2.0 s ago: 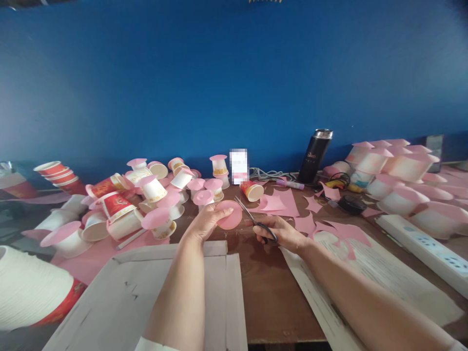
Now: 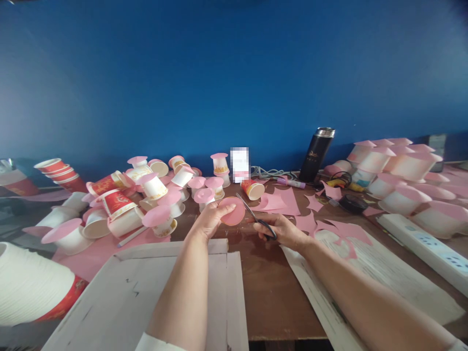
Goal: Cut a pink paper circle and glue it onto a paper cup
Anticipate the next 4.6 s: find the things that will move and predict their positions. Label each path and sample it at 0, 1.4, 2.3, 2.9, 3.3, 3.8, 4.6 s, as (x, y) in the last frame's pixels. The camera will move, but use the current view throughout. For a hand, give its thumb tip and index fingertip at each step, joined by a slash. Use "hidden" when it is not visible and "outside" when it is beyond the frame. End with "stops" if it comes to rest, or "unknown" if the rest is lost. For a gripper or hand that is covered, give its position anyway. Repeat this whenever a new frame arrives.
pink paper circle: (233, 212) (228, 197) (236, 197) (236, 197) (235, 197) (225, 194) (235, 197)
left hand: (237, 205)/(238, 200) (225, 194)/(221, 193) (233, 195)/(229, 197) (234, 196)/(229, 198) (232, 195)/(228, 198) (222, 192)/(217, 196) (230, 195)/(224, 197)
right hand: (255, 224)/(250, 228) (253, 221)/(253, 218) (248, 227)/(247, 226) (248, 228)/(248, 226) (246, 230)/(248, 226) (261, 236)/(263, 224) (266, 232)/(264, 221)

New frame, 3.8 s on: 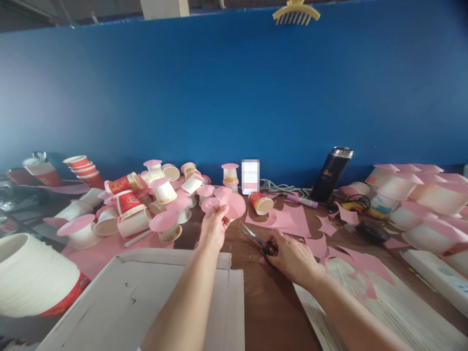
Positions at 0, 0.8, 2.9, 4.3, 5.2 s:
pink paper circle: (233, 206) (243, 211) outside (309, 329) (305, 336)
purple glue stick: (303, 201) (303, 201) (303, 201) (299, 198) (275, 223)
left hand: (230, 204)/(224, 207) (238, 208)/(232, 210) (309, 348)/(300, 320) (313, 336)/(300, 314) (307, 340)/(296, 314)
right hand: (267, 256)/(270, 243) (273, 253)/(272, 240) (318, 203)/(314, 208) (309, 204)/(309, 201) (275, 228)/(272, 231)

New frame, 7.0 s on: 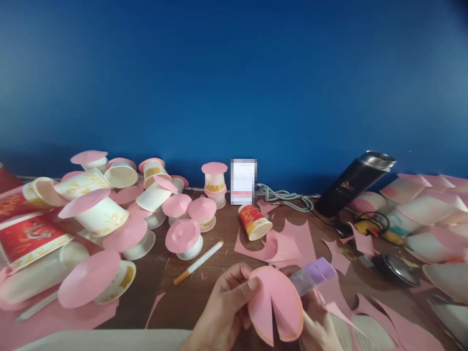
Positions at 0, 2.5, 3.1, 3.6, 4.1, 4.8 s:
pink paper circle: (276, 304) (261, 287) (260, 293) (267, 290) (265, 286) (272, 300)
purple glue stick: (310, 278) hidden hidden (299, 277) (296, 273) (294, 265)
curved pink paper scrap: (342, 316) hidden hidden (315, 286) (311, 283) (308, 277)
left hand: (256, 279)/(249, 286) (260, 284)/(253, 264) (257, 299)/(255, 266) (282, 318)/(277, 282) (267, 303)/(276, 281) (269, 303)/(272, 294)

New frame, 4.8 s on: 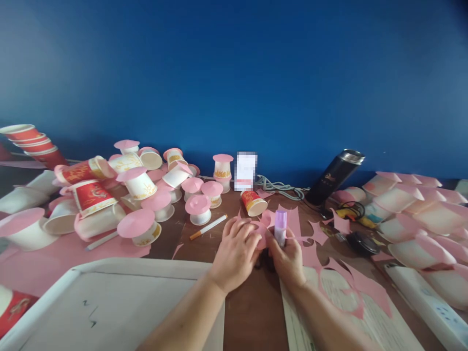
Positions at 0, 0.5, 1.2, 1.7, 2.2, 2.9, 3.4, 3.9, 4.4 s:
pink paper circle: (261, 235) (261, 244) (252, 253) (255, 280) stops
purple glue stick: (280, 226) (276, 228) (268, 231) (252, 244) (275, 233) (265, 249) (250, 255) (262, 249) (262, 249)
purple glue stick cap: hidden hidden hidden hidden hidden (253, 267) (240, 245) (243, 256) (248, 259)
curved pink paper scrap: (290, 234) (284, 219) (273, 220) (250, 233) outside hidden hidden hidden hidden
left hand: (259, 245)/(262, 241) (252, 254)/(258, 244) (237, 253)/(240, 255) (255, 270)/(260, 250) outside (255, 276)/(250, 256) (241, 255)/(236, 230) (250, 265)/(243, 254) (252, 266)/(244, 262)
right hand: (268, 231)/(269, 235) (267, 234)/(267, 232) (260, 239)/(261, 239) (255, 255)/(253, 236) (271, 237)/(268, 232) (267, 248)/(259, 244) (254, 265)/(245, 253) (263, 251)/(255, 245) (261, 246)/(256, 257)

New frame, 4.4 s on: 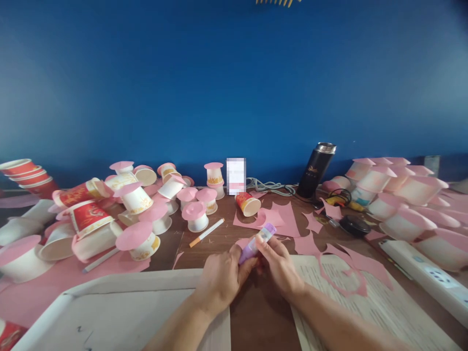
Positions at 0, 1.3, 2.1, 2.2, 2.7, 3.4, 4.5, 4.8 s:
pink paper circle: (243, 245) (243, 245) (246, 254) (246, 255) (243, 256) (237, 262) (236, 259) (237, 252)
purple glue stick: (259, 241) (274, 228) (267, 252) (266, 252) (267, 244) (257, 242) (250, 244) (251, 246)
purple glue stick cap: (247, 253) (211, 239) stops
left hand: (252, 259)/(245, 258) (217, 242)/(210, 229) (250, 273)/(244, 249) (249, 273)/(244, 248) (251, 273)/(241, 260) (237, 246)/(240, 253) (240, 242)/(242, 251) (240, 241)/(241, 251)
right hand: (257, 237)/(254, 249) (270, 225)/(270, 236) (260, 250)/(263, 261) (259, 251)/(264, 261) (262, 240)/(265, 254) (249, 246)/(249, 249) (248, 254)/(247, 249) (250, 256)/(247, 249)

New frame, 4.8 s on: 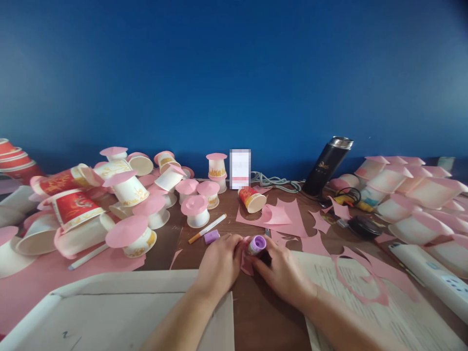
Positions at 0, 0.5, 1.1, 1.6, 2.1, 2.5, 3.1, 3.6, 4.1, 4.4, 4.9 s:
pink paper circle: (247, 258) (247, 258) (246, 258) (244, 259) (245, 259) (246, 257) (245, 259) (246, 257) (241, 233) (237, 228) (237, 228)
purple glue stick: (256, 246) (256, 247) (255, 248) (254, 251) (255, 257) (264, 242) (256, 252) (290, 225) (283, 225) (277, 222) (283, 223)
left hand: (245, 241)/(245, 251) (244, 243)/(249, 248) (245, 244)/(250, 247) (245, 244)/(248, 245) (241, 248)/(245, 250) (242, 247)/(247, 245) (245, 248)/(249, 247) (241, 248)/(247, 246) (237, 236)/(239, 226) (232, 235)/(234, 224) (232, 235)/(233, 227)
right hand: (255, 257)/(252, 249) (255, 257)/(248, 245) (252, 258)/(250, 250) (250, 261)/(249, 252) (252, 264)/(255, 259) (255, 250)/(261, 247) (249, 263)/(251, 256) (289, 219)/(281, 222) (283, 219)/(281, 226) (280, 220)/(277, 218) (282, 222)/(289, 223)

